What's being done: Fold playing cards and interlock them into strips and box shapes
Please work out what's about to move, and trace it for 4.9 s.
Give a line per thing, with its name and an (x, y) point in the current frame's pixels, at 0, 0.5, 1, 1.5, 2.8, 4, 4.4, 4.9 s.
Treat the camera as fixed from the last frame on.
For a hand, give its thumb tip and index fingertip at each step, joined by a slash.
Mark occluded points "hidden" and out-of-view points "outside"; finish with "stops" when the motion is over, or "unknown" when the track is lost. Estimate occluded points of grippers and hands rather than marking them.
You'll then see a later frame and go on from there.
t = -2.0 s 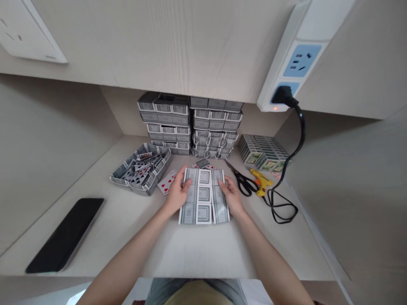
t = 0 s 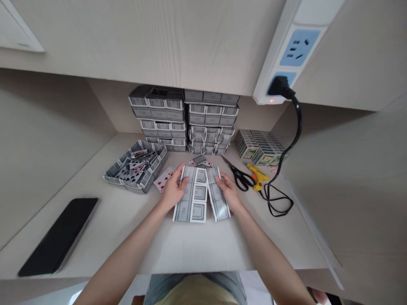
left hand: (189, 179)/(184, 164) (189, 178)/(183, 164) (188, 178)/(183, 164) (188, 178)/(182, 164) (187, 177)/(182, 163) (187, 177)/(181, 163) (186, 177)/(179, 163) (183, 175)/(174, 161)
right hand: (217, 178)/(215, 176) (215, 179)/(215, 173) (211, 185)/(214, 173) (207, 191)/(212, 175) (207, 191)/(211, 176) (209, 186)/(211, 177) (211, 184)/(215, 174) (214, 181)/(218, 175)

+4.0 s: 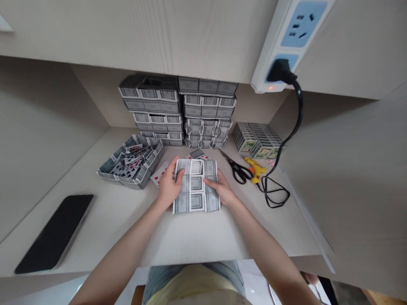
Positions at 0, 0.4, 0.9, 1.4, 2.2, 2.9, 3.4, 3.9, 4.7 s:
left hand: (183, 171)/(178, 157) (183, 171)/(176, 157) (180, 169)/(170, 155) (180, 169)/(170, 155) (178, 168)/(167, 154) (180, 169)/(169, 155) (184, 172)/(175, 157) stops
right hand: (206, 180)/(209, 170) (208, 178)/(212, 168) (211, 175)/(215, 169) stops

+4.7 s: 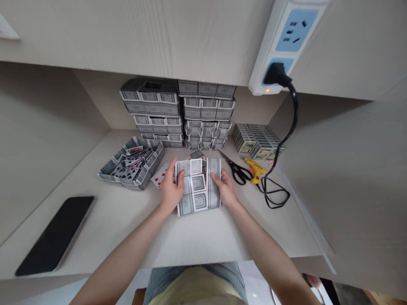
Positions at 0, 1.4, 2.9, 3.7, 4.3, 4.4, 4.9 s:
right hand: (214, 175)/(214, 171) (212, 175)/(212, 170) (212, 175)/(211, 171) (211, 175)/(211, 171) (210, 176)/(210, 171) (210, 176)/(209, 171) (203, 186)/(208, 168)

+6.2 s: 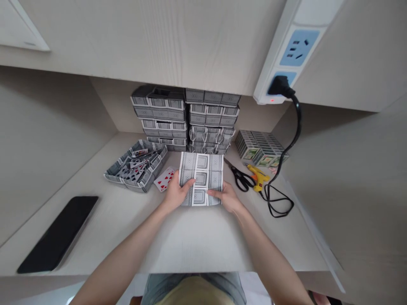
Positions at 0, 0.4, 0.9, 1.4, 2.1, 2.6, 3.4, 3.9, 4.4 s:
right hand: (209, 192)/(208, 181) (208, 199)/(206, 181) (208, 198)/(206, 180) (205, 191)/(203, 184) (215, 180)/(213, 174) stops

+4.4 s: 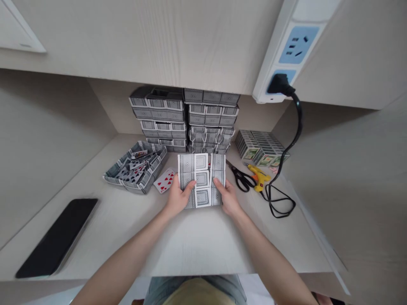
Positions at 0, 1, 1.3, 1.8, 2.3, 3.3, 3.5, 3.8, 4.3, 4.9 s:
right hand: (216, 180)/(214, 176) (216, 180)/(213, 177) (216, 180)/(212, 177) (215, 182)/(212, 178) (214, 182)/(211, 178) (209, 189)/(211, 178) (208, 190)/(212, 178) stops

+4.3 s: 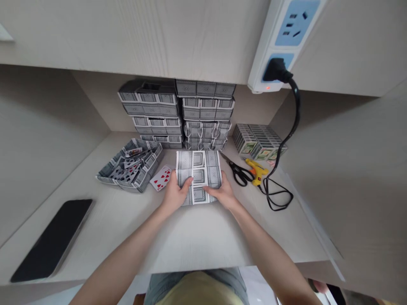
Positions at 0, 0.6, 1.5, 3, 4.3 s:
wide folded-card panel with three tabs: (192, 178) (190, 177) (196, 181) (198, 184) (197, 186)
narrow folded-card strip: (214, 176) (214, 175) (219, 183) (221, 186) (219, 188)
left hand: (191, 179)/(184, 172) (190, 179)/(184, 169) (196, 183)/(191, 173) (196, 185)/(192, 175) (199, 186)/(195, 177)
right hand: (205, 187)/(212, 174) (204, 188)/(211, 171) (216, 177)/(218, 166) (219, 175)/(217, 171) (216, 177)/(214, 173)

